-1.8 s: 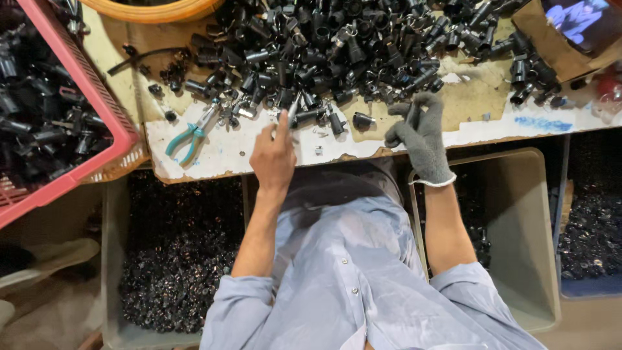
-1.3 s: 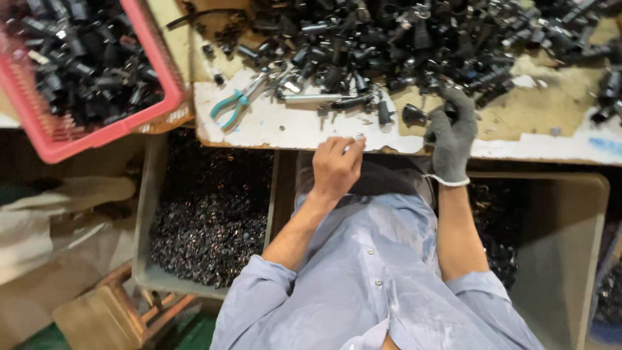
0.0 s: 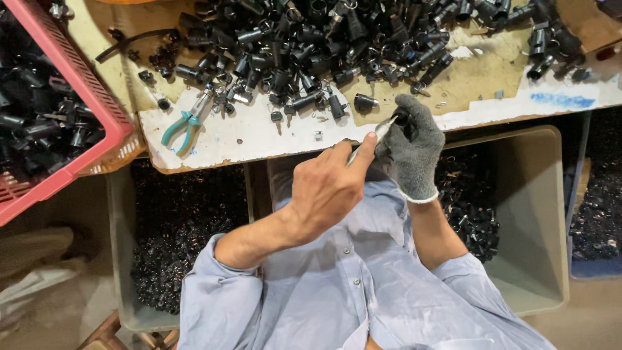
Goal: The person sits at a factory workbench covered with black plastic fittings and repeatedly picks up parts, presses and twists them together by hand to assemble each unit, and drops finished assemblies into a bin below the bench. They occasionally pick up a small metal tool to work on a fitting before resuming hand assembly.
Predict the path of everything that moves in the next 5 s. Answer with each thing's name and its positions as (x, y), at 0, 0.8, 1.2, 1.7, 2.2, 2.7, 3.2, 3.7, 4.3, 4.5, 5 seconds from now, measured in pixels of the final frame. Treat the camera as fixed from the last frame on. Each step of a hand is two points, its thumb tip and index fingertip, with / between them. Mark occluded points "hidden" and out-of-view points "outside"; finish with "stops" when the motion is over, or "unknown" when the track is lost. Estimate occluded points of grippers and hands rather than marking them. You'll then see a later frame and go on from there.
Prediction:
gray pen-shaped metal tool: (377, 135) (385, 137) (384, 137) (376, 135) (374, 138) (386, 136) (394, 138) (397, 138) (405, 136) (403, 134) (400, 128)
black cylindrical lock fitting: (402, 119) (406, 121) (405, 120) (388, 123) (384, 127) (413, 119) (412, 121) (415, 122) (422, 124) (412, 126) (418, 111)
left hand: (354, 165)/(372, 133) (366, 171)/(378, 137) (370, 166)/(378, 133) (369, 156)/(370, 136) (367, 160)/(367, 138) (365, 171)/(379, 138) (378, 170)/(390, 136) (385, 173)/(393, 137) (399, 160)/(404, 130) (397, 129)/(395, 127) (400, 151)/(403, 120)
right hand: (394, 127)/(399, 101) (396, 126)/(404, 104) (395, 126)/(406, 101) (405, 114)/(392, 106) (396, 115)/(384, 114) (435, 102)/(411, 107) (434, 107)/(413, 107) (432, 114)/(413, 112) (416, 118)/(414, 116) (417, 114)/(407, 120) (417, 101)/(413, 96)

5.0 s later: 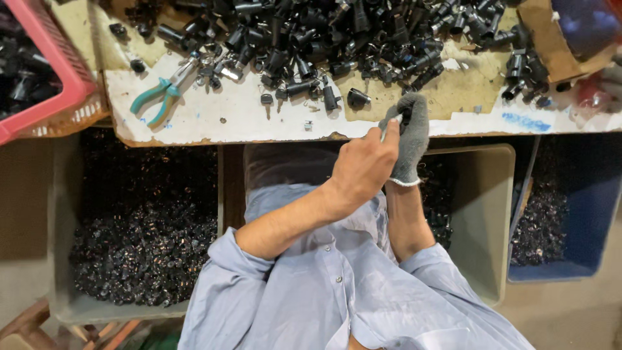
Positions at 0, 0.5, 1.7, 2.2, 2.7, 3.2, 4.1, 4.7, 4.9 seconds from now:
gray pen-shaped metal tool: (389, 128) (376, 123) (299, 75) (299, 80) (303, 76) (297, 81) (235, 67) (226, 84) (226, 84)
black cylindrical lock fitting: (404, 114) (410, 114) (441, 3) (366, 127) (354, 130) (368, 102) (400, 38) (367, 163) (365, 160)
left hand: (385, 150)/(392, 120) (367, 144)/(374, 122) (300, 94)/(294, 75) (300, 96)/(294, 76) (303, 95)/(296, 75) (302, 88)/(294, 67) (245, 100)/(231, 76) (345, 171)/(349, 146) (344, 170)/(347, 150)
right hand: (405, 104)/(401, 99) (427, 92)/(424, 93) outside (350, 130)/(350, 108) (341, 142)/(339, 118) outside (403, 43)/(418, 12) (343, 148)/(351, 151) (339, 157)/(345, 148)

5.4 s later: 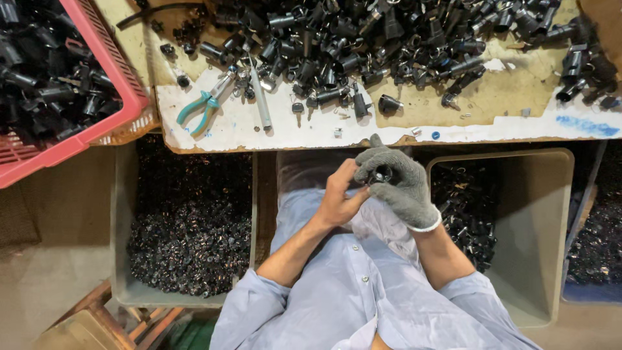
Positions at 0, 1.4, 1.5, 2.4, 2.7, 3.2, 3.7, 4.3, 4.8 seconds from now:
black cylindrical lock fitting: (381, 175) (367, 216) (370, 203) (402, 197) (426, 187) hidden hidden hidden hidden
small key with ring: hidden hidden hidden hidden (389, 201) (372, 182) (355, 163) (355, 166) (376, 179)
left hand: (369, 188)/(370, 170) (373, 205)/(375, 190) (372, 202)/(375, 184) (381, 202)/(380, 194) (394, 202)/(386, 198) (338, 195)/(335, 209) (357, 163)/(369, 161) (340, 159)/(332, 138) (372, 184)/(362, 186)
right hand: (366, 191)/(364, 169) (353, 231)/(348, 203) (356, 222)/(350, 200) (403, 175)/(397, 192) (450, 163)/(432, 189) (602, 193)/(563, 196) (353, 180)/(352, 160) (367, 181)/(371, 182) (420, 159)/(417, 157)

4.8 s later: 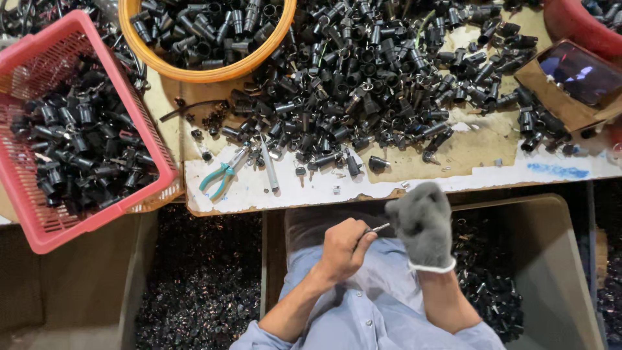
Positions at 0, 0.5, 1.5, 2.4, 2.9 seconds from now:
black cylindrical lock fitting: hidden hidden hidden (399, 229) (385, 218)
left hand: (374, 234)/(364, 237) (376, 226)/(368, 235) (370, 232)/(372, 241) (302, 227)/(299, 226) (295, 180)/(292, 177)
right hand: (410, 204)/(408, 203) (418, 182)/(412, 203) (391, 213)/(375, 211) (378, 231)/(385, 225) (363, 222)/(369, 213)

